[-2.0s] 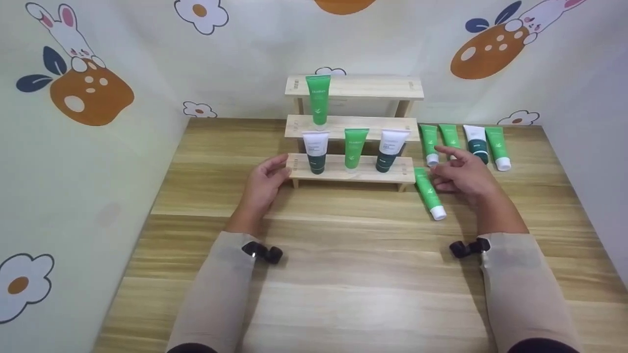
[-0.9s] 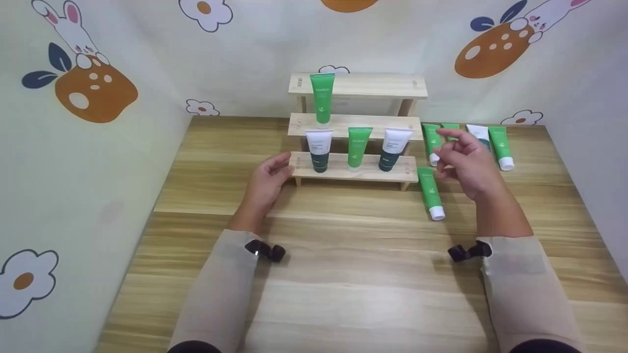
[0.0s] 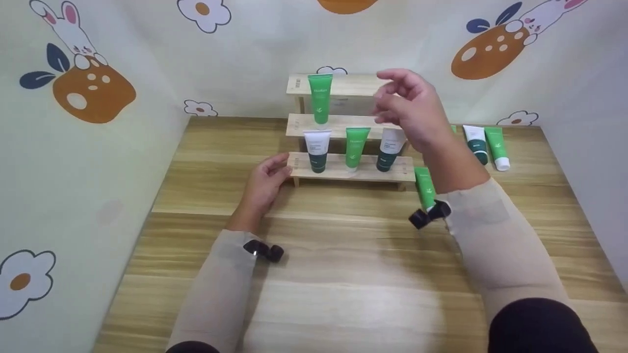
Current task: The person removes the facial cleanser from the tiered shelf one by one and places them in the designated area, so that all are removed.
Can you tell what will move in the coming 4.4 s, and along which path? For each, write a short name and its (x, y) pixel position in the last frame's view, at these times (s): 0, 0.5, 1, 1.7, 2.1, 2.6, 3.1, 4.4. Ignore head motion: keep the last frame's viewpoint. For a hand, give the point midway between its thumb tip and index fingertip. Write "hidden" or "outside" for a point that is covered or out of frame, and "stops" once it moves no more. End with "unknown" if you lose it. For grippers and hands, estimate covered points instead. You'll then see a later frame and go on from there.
green tube with white cap: (321, 99) (321, 99) (324, 101) (387, 101) (428, 102) (451, 144) (455, 168) (448, 191)
right hand: (374, 88) (331, 82) (328, 86) (399, 83) (443, 86) (464, 120) (464, 143) (449, 169)

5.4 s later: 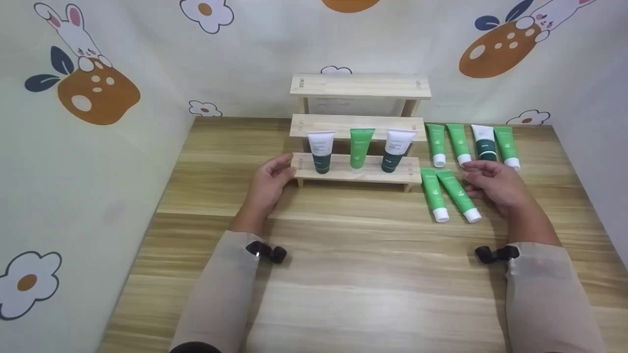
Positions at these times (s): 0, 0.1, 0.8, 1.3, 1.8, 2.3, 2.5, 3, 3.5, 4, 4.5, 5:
white and dark green tube: (395, 151) (395, 151) (395, 151) (395, 151) (395, 151) (395, 151) (397, 151) (403, 153) (437, 151) (466, 158) (486, 168) (491, 180)
right hand: (459, 174) (459, 175) (457, 176) (444, 159) (419, 144) (407, 137) (402, 141) (411, 136) (449, 128) (479, 135) (498, 144) (497, 155)

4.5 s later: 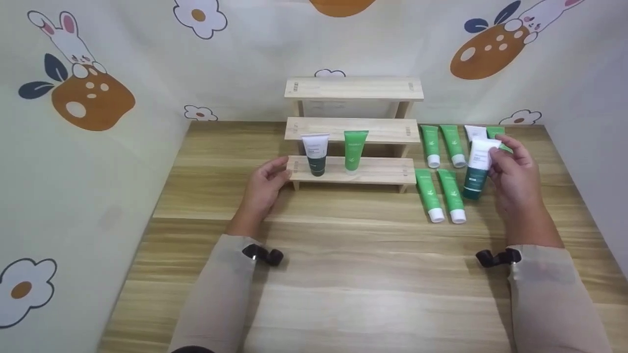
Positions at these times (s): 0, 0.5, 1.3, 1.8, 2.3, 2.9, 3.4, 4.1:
white and dark green tube: (479, 168) (484, 180) (477, 191) (476, 193) (482, 195) stops
right hand: (490, 144) (490, 155) (479, 167) (476, 167) (483, 166) (476, 154) (410, 150) (365, 140)

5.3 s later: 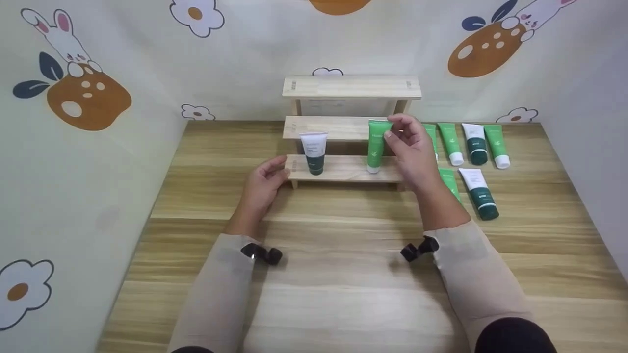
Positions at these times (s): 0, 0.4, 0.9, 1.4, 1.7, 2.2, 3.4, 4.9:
green tube with white cap: (376, 146) (391, 148) (441, 158) (493, 165) (512, 171) (508, 186) (502, 194) (503, 196)
right hand: (383, 129) (399, 128) (452, 135) (509, 140) (528, 147) (512, 162) (499, 168) (406, 154)

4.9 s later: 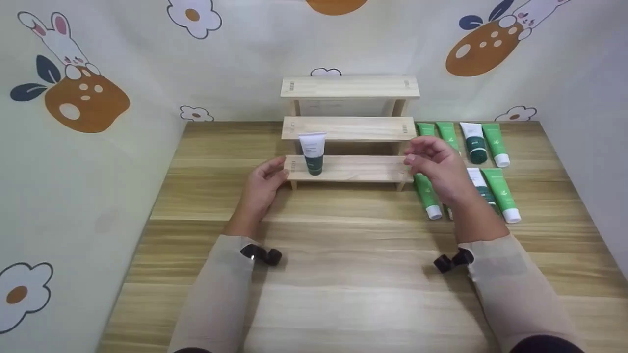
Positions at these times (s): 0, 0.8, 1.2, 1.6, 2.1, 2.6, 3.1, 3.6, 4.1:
white and dark green tube: (313, 154) (313, 154) (313, 154) (322, 155) (353, 152) (381, 153) (406, 155) (465, 154) (522, 163)
right hand: (405, 154) (327, 142) (318, 144) (328, 143) (359, 136) (390, 135) (418, 138) (479, 134) (532, 137)

